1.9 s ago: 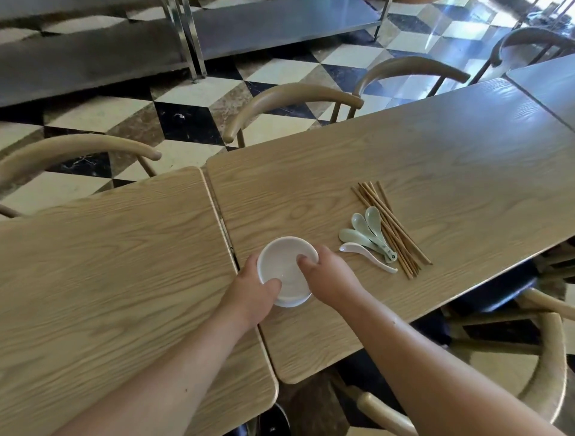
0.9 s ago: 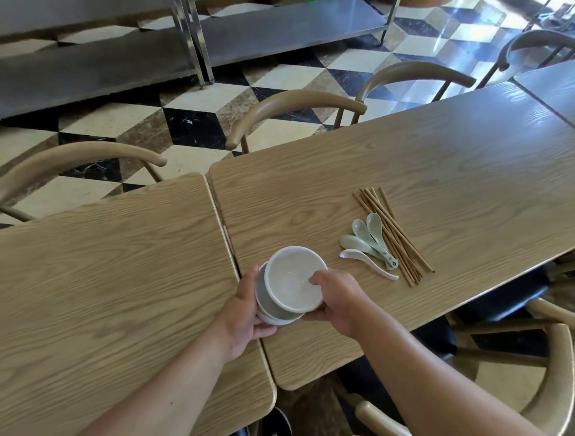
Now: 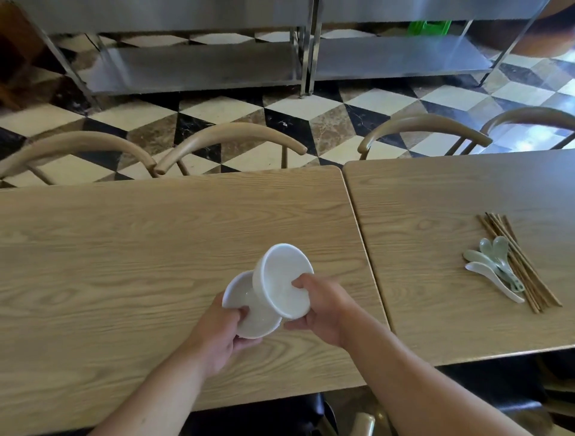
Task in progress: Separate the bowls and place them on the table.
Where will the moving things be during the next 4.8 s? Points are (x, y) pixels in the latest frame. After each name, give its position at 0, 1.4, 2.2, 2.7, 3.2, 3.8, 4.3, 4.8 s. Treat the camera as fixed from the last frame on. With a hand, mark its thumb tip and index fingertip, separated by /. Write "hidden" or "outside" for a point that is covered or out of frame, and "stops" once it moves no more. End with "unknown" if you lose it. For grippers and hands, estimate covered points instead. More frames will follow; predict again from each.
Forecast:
white bowl: (285, 280) (272, 304) stops
white bowl: (252, 306) (146, 327) (7, 312) outside outside outside stops
left hand: (242, 317)/(249, 290) (131, 342)/(143, 317) outside outside outside outside unknown
right hand: (293, 286)/(287, 285) (161, 309)/(174, 299) (16, 309)/(17, 314) outside outside outside outside unknown

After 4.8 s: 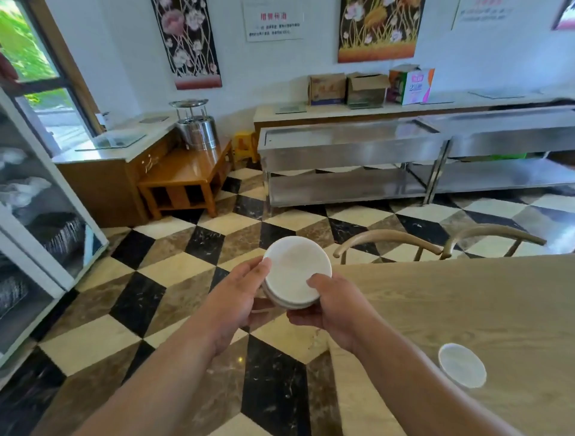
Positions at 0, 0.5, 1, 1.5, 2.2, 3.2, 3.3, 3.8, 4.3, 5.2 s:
white bowl: (296, 270) (277, 211) (289, 177) (317, 160) (392, 156) (420, 188) (424, 200) (429, 231) (419, 261) (428, 279)
white bowl: hidden hidden hidden hidden hidden hidden hidden (440, 205) (452, 224) (466, 230)
left hand: (266, 257)/(270, 256) (258, 194)/(263, 200) (273, 160)/(277, 165) (304, 141)/(310, 147) (386, 137)/(389, 143) (429, 172)/(435, 179) (433, 186)/(439, 191) (438, 223)/(446, 230) (453, 241)/(465, 250) (471, 246)/(478, 255)
right hand: (308, 279)/(306, 271) (282, 215)/(286, 212) (290, 178)/(294, 179) (313, 158)/(319, 159) (390, 151)/(396, 157) (412, 191)/(416, 196) (416, 203)/(419, 208) (419, 235)/(425, 238) (407, 260)/(412, 266) (418, 277)/(410, 287)

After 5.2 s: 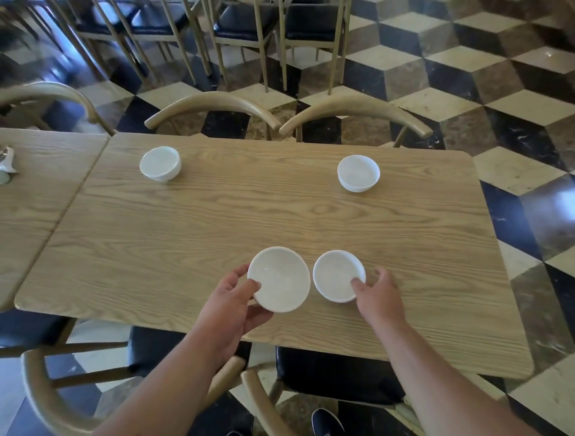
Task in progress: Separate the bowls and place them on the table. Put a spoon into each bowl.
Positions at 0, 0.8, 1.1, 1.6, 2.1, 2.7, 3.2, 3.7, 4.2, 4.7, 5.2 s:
white bowl: (279, 280) (59, 272) (62, 267) (92, 259) (88, 254) (88, 254) hidden hidden hidden hidden hidden
left hand: (257, 285)/(258, 265) (77, 276)/(94, 257) (82, 272)/(93, 262) (100, 266)/(111, 259) (87, 251)/(93, 245) outside/(180, 353) unknown
right hand: (357, 279)/(372, 271) (133, 274)/(139, 264) (125, 273)/(125, 263) (134, 267)/(141, 260) (130, 264)/(161, 251) outside unknown

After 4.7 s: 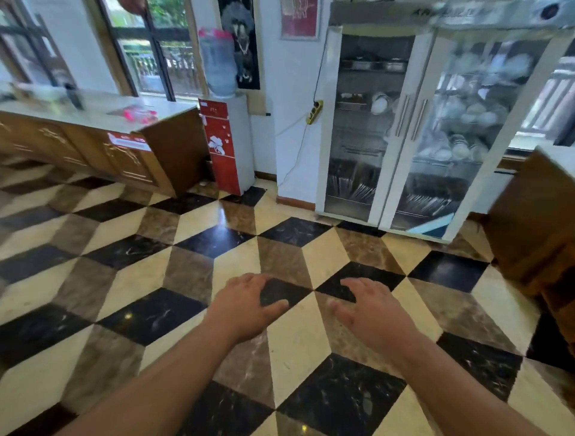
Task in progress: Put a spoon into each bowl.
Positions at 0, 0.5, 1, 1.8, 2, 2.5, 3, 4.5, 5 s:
left hand: (287, 298)/(270, 274) (170, 239)/(150, 233) (48, 209)/(29, 210) outside outside outside outside unknown
right hand: (329, 297)/(341, 278) (197, 225)/(205, 215) (75, 195)/(87, 188) outside outside outside outside unknown

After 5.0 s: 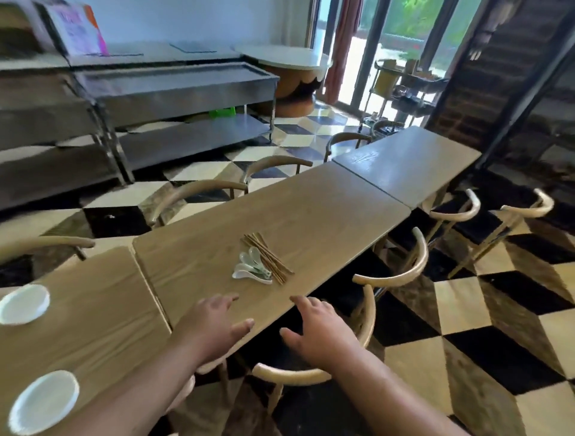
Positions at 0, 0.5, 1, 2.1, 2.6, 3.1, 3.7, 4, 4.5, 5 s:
white soup spoon: (251, 277) (251, 277) (244, 274) (241, 288) (233, 282) (153, 306) outside outside outside outside
pale green soup spoon: (257, 259) (257, 259) (256, 256) (244, 268) (237, 266) (163, 286) outside (16, 351) (61, 373) (48, 400)
pale green soup spoon: (245, 269) (245, 269) (245, 266) (240, 279) hidden hidden hidden outside hidden hidden
pale green soup spoon: (248, 261) (248, 261) (249, 260) (241, 272) (234, 270) (158, 292) (5, 348) (14, 366) outside outside
left hand: (253, 317)/(238, 292) (259, 267)/(242, 257) (253, 275)/(260, 276) (249, 278)/(253, 284) (246, 273)/(255, 277) (167, 296)/(179, 297) outside outside/(1, 400) outside outside
right hand: (280, 327)/(292, 290) (275, 275)/(279, 254) (260, 272)/(266, 265) (259, 282)/(258, 276) (257, 282)/(251, 279) (173, 313)/(167, 309) outside (17, 379)/(18, 400) (77, 372)/(85, 374) (67, 382)/(77, 381)

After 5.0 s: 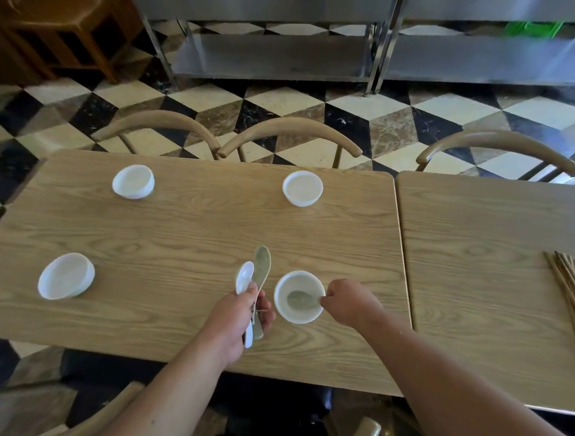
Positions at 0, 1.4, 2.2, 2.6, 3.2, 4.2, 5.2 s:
white soup spoon: (245, 288) outside outside outside outside outside outside
pale green soup spoon: hidden (39, 279) (79, 277) (79, 277) (79, 277) hidden hidden
pale green soup spoon: (261, 271) (18, 254) outside outside outside outside outside
left hand: (255, 286)/(264, 299) (5, 264)/outside outside outside outside outside outside
right hand: (325, 299)/(330, 303) (32, 279)/(27, 288) (81, 280)/(79, 267) outside outside outside outside

